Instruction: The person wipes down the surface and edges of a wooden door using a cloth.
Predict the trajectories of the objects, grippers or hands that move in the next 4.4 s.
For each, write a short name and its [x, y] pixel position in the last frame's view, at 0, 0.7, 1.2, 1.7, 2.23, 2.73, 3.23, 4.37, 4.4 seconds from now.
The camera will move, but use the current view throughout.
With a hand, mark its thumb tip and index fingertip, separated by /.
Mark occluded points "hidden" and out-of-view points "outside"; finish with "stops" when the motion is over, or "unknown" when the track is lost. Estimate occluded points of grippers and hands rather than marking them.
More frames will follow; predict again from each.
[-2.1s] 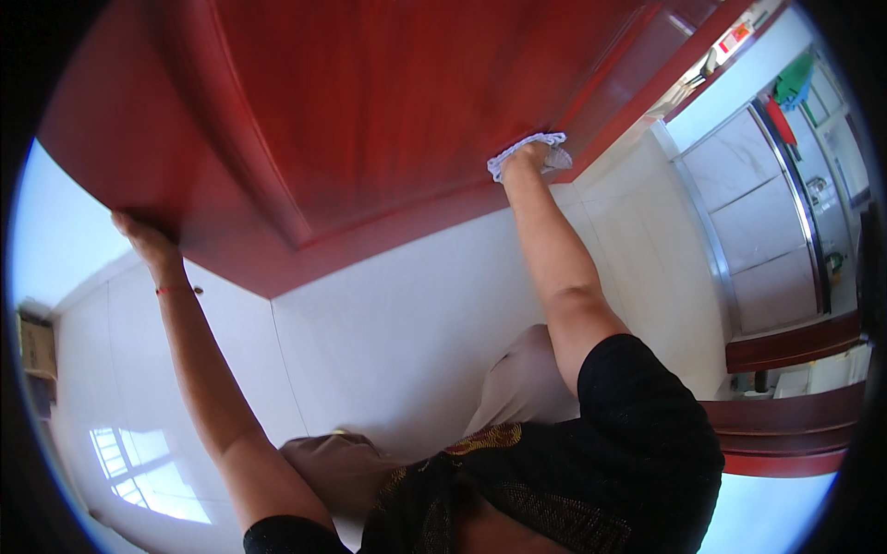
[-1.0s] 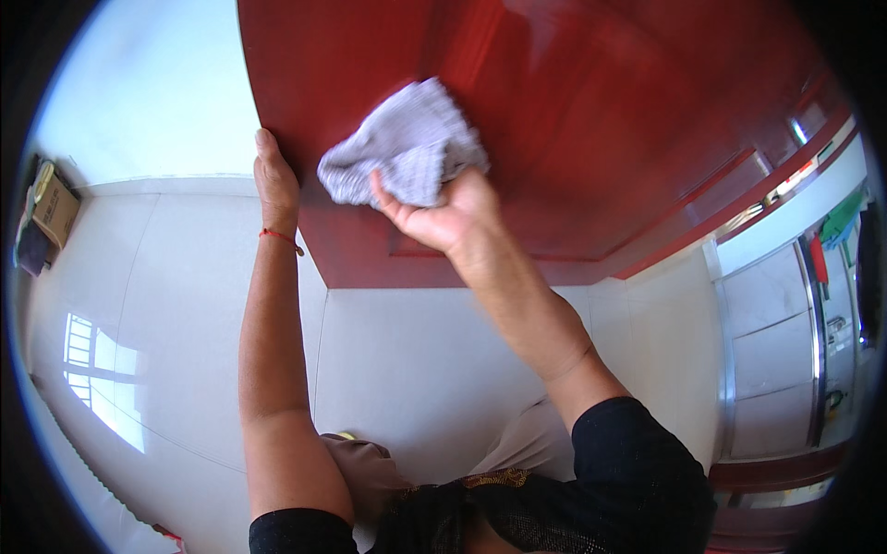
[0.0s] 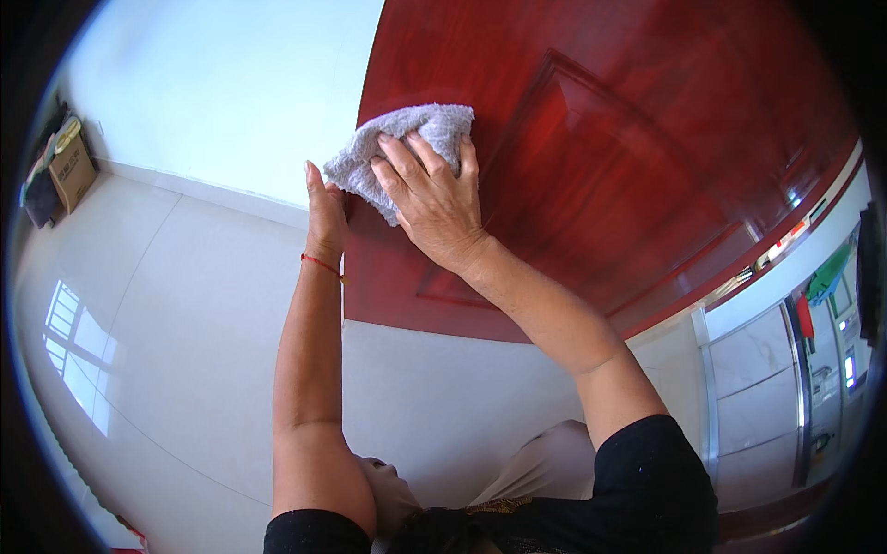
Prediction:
light gray cleaning cloth: [402, 150] [408, 172] [377, 187] [396, 193] [399, 171] [484, 200] [557, 259] [395, 259] [397, 255]
left hand: [305, 164]/[359, 158] [365, 171]/[369, 166] [345, 173]/[351, 175] [359, 175]/[360, 179] [353, 150]/[368, 144] [460, 163]/[461, 143] [565, 220]/[543, 206] [416, 265]/[393, 247] [414, 267]/[389, 252]
right hand: [398, 190]/[379, 161] [436, 225]/[440, 169] [667, 146]/[693, 126] unknown

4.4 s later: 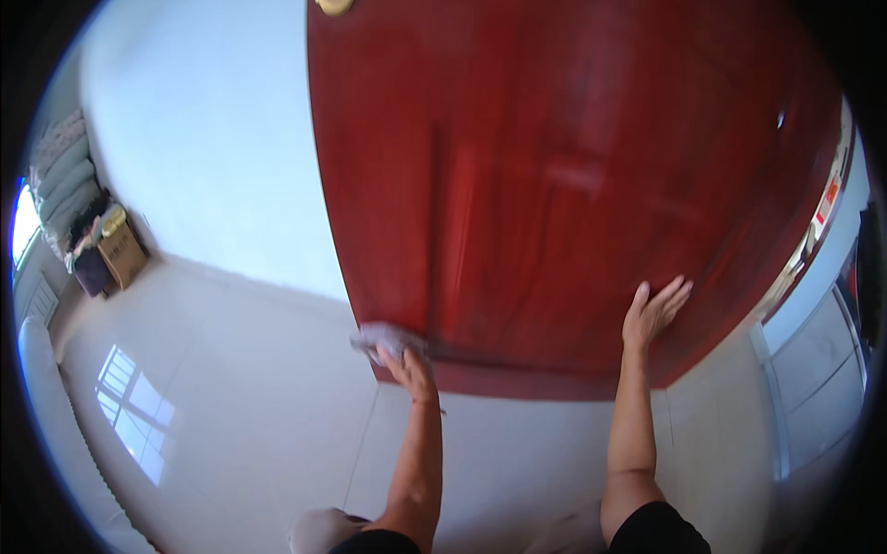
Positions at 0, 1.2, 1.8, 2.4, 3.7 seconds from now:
light gray cleaning cloth: [388, 342] [383, 310] [425, 221] [389, 349] [427, 275]
left hand: [404, 352]/[381, 340] [393, 300]/[368, 296] [439, 259]/[431, 229] [403, 352]/[384, 339] [449, 307]/[439, 281]
right hand: [640, 283]/[679, 277] [606, 290]/[649, 285] [601, 290]/[654, 284] [615, 290]/[661, 288] [603, 288]/[650, 284]

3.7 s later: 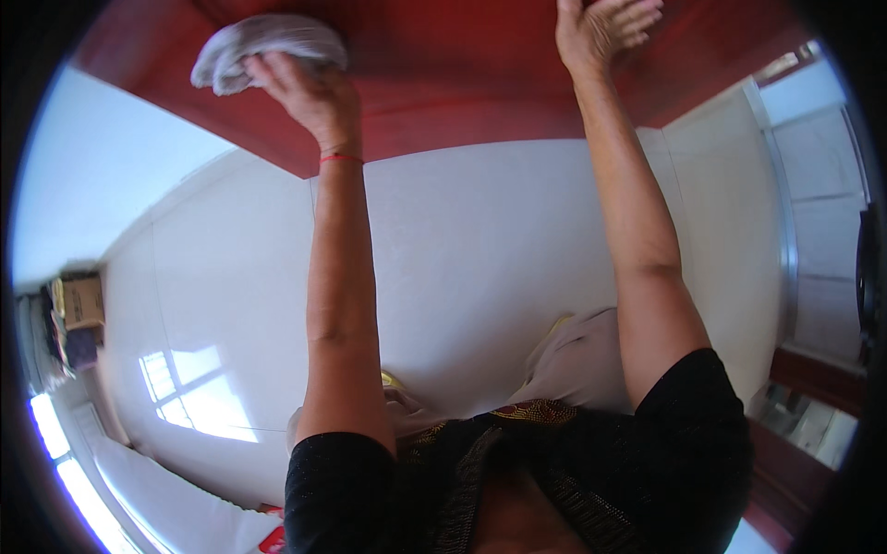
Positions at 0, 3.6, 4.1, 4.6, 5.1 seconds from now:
light gray cleaning cloth: [268, 53] [554, 129] [621, 122] [472, 129] hidden
left hand: [322, 72]/[286, 49] [539, 114]/[550, 112] [606, 110]/[617, 108] [450, 117]/[460, 114] unknown

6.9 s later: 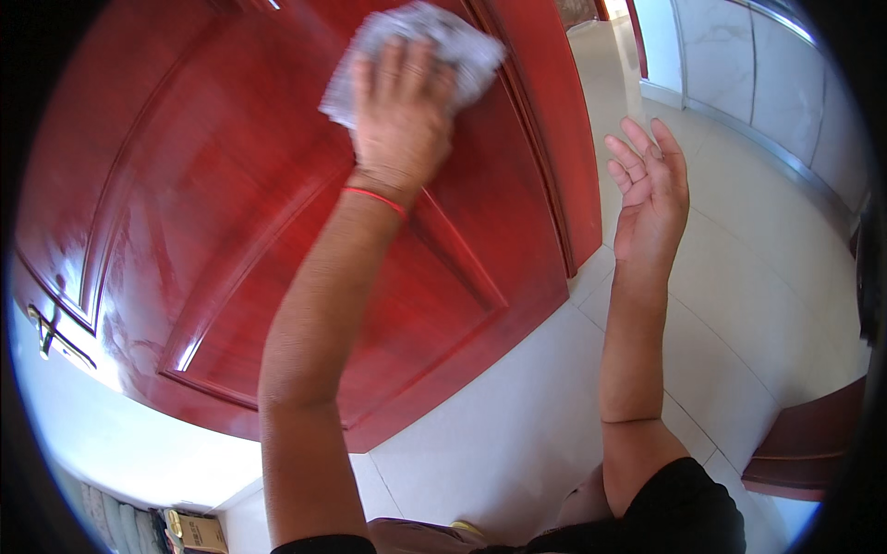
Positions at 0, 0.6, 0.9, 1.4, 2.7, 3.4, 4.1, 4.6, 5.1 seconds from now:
light gray cleaning cloth: [412, 66] [346, 111] [208, 190] [108, 332] [127, 256] [161, 413] [304, 457] [366, 448] [253, 453]
left hand: [429, 103]/[436, 71] [369, 151]/[382, 119] [239, 215]/[222, 180] [134, 339]/[110, 333] [144, 238]/[121, 219] [178, 411]/[160, 411] [297, 455]/[294, 453] [346, 441]/[352, 434] [250, 446]/[238, 444]
right hand: [655, 146]/[649, 124] [621, 147]/[617, 126] [616, 147]/[612, 127] [547, 167]/[549, 144] [546, 172]/[548, 152] [453, 236]/[459, 208] [460, 238]/[461, 209] [430, 239]/[441, 208] [491, 190]/[495, 167]

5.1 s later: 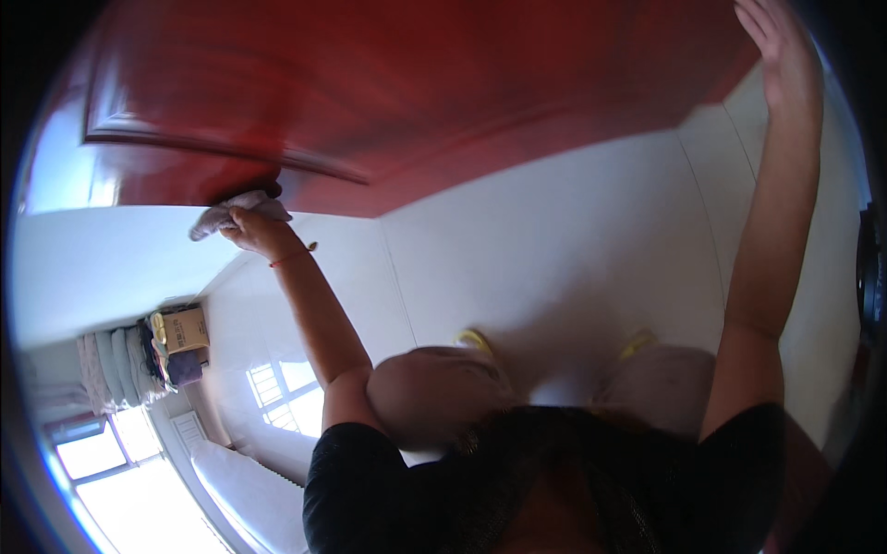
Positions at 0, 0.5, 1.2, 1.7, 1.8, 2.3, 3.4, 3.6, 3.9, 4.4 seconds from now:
light gray cleaning cloth: [240, 213] [357, 152] [124, 98] [359, 160] [371, 167] [398, 177] [447, 137] [442, 144] [471, 128] [483, 147]
left hand: [236, 203]/[221, 203] [369, 167]/[374, 149] [190, 100]/[154, 80] [372, 174]/[378, 151] [382, 184]/[392, 164] [404, 197]/[416, 181] [442, 165]/[451, 154] [432, 169]/[424, 159] [447, 161]/[443, 140] [447, 157]/[444, 142]

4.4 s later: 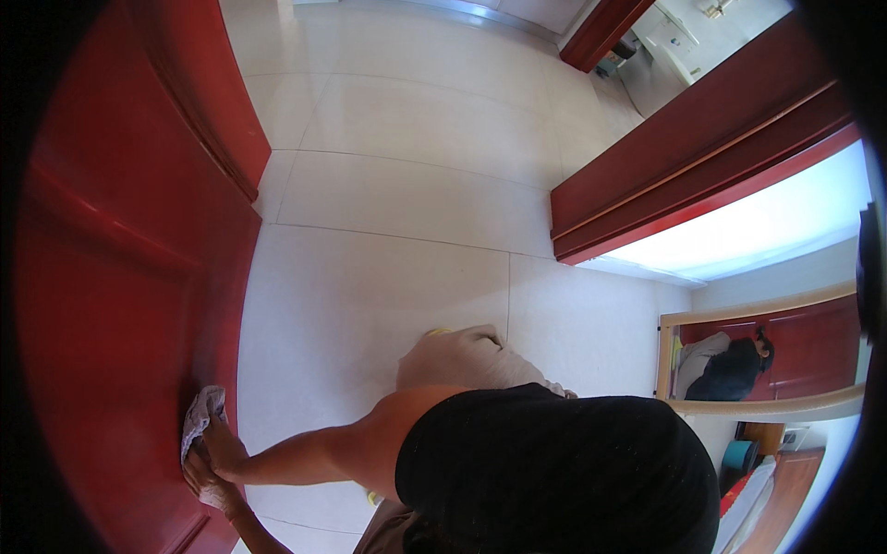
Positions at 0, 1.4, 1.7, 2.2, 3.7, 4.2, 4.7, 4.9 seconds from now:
light gray cleaning cloth: [202, 420] [235, 201] [254, 179] [245, 247] [215, 194] [121, 182] [100, 189] [98, 93]
left hand: [201, 455]/[188, 450] outside/[323, 534] outside/[328, 553] outside outside outside/[338, 548] outside/[339, 540] outside/[340, 542]
right hand: [202, 449]/[201, 435] [240, 183]/[236, 189] [253, 156]/[246, 163] [236, 236]/[233, 241] [220, 167]/[216, 164] [112, 197]/[127, 165] [86, 259]/[91, 171] [74, 135]/[107, 58]

